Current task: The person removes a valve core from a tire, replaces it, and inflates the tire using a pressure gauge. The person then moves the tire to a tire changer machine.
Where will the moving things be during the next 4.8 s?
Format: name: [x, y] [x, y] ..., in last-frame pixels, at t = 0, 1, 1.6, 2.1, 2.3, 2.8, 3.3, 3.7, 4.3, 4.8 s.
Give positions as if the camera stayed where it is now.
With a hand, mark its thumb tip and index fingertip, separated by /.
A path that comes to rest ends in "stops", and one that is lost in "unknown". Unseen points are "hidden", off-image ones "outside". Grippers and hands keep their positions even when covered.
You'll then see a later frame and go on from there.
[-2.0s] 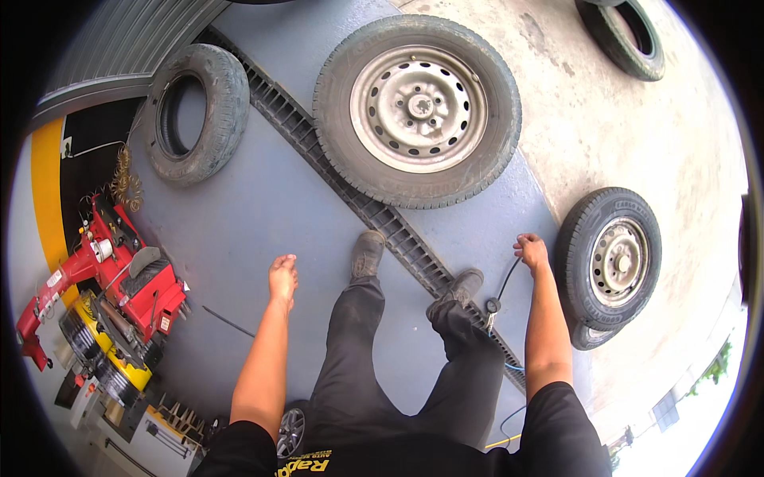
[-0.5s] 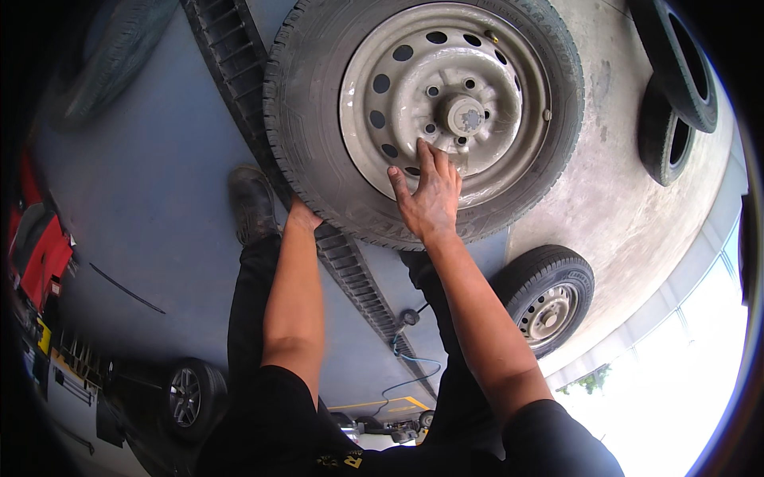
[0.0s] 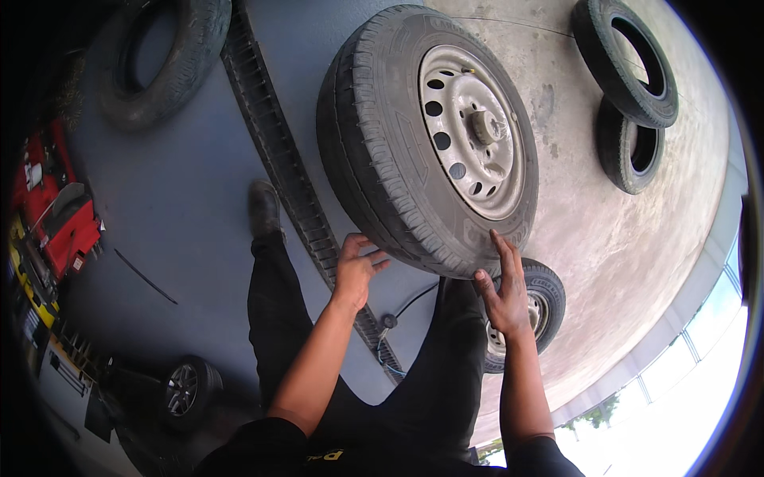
worn tire on silver steel rim: [430, 141] [499, 206] [337, 234] [229, 298] [206, 311] [154, 324] [144, 324] [113, 292] [68, 274] [65, 268]
bead breaker arm with metal blade and handle: [69, 196] [69, 196] [69, 196] [69, 196] [69, 196] [69, 196] [69, 196] [69, 196] [50, 194] [44, 190]
left hand: [372, 265]/[373, 235] [534, 210]/[508, 171] [318, 259]/[306, 236] [253, 336]/[231, 298] [187, 347]/[176, 324] [127, 307]/[137, 302] [155, 352]/[159, 342] [96, 303]/[101, 296] [80, 303]/[85, 293] [78, 322]/[88, 313]
right hand: [483, 266]/[502, 229] [598, 264]/[580, 238] [419, 295]/[406, 268] [289, 348]/[292, 318] [284, 300]/[280, 273] [178, 334]/[195, 313] [127, 326]/[143, 302] [98, 306]/[100, 277] unknown

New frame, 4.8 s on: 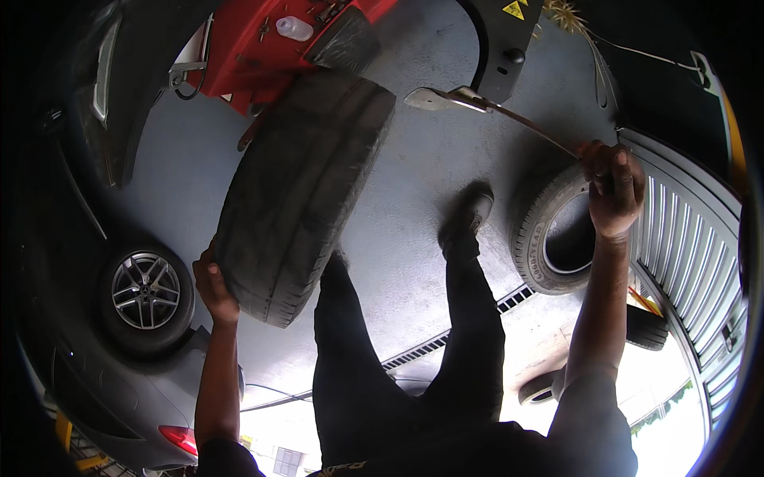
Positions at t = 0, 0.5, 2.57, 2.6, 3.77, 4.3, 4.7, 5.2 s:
worn tire on silver steel rim: [303, 194] [348, 188] [313, 151] [311, 150] [326, 117] [329, 140] [332, 138] [343, 141]
bead breaker arm with metal blade and handle: [468, 99] [497, 114] [483, 115] [477, 119] [477, 119] [472, 115] [465, 114] [461, 98]
left hand: [212, 265]/[214, 238] [257, 210]/[254, 192] [326, 134]/[317, 99] [322, 136]/[312, 100] [264, 35]/[263, 27] [285, 135]/[305, 89] [284, 145]/[307, 101] [277, 136]/[298, 87]
right hand: [623, 151]/[605, 178] [656, 175]/[636, 187] [541, 185]/[545, 186] [510, 192]/[516, 190] [274, 192]/[352, 177] [589, 118]/[563, 115] [592, 132]/[570, 127] [600, 105]/[587, 96]

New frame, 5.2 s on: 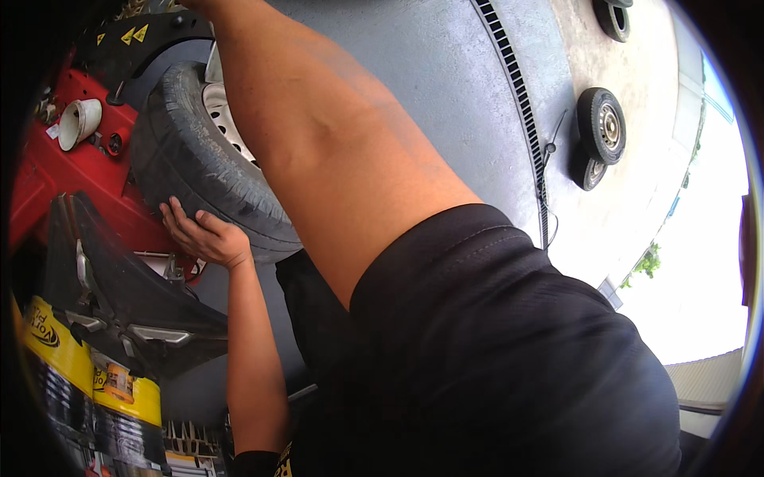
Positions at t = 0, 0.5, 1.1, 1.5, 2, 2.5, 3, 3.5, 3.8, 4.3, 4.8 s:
worn tire on silver steel rim: [209, 161] [224, 162] [211, 173] [212, 176] [210, 175] [211, 178] [213, 193] [296, 185] [316, 198] [299, 227] [325, 157]
bead breaker arm with metal blade and handle: [212, 60] [223, 55] [202, 89] [201, 92] [205, 89] [214, 75] [220, 53] [225, 44] [221, 54] [201, 85] [200, 89]
left hand: [195, 210]/[172, 196] [200, 212]/[175, 198] [195, 222]/[172, 206] [193, 226]/[171, 210] [196, 227]/[172, 212] [199, 218]/[173, 201] [228, 225]/[205, 209] [361, 272]/[347, 273] [364, 289]/[353, 290] [354, 270]/[327, 267] [397, 153]/[346, 155]
right hand: outside outside [152, 27]/[162, 26] [144, 43]/[153, 45] [143, 53]/[153, 59] [161, 12]/[162, 12] unknown

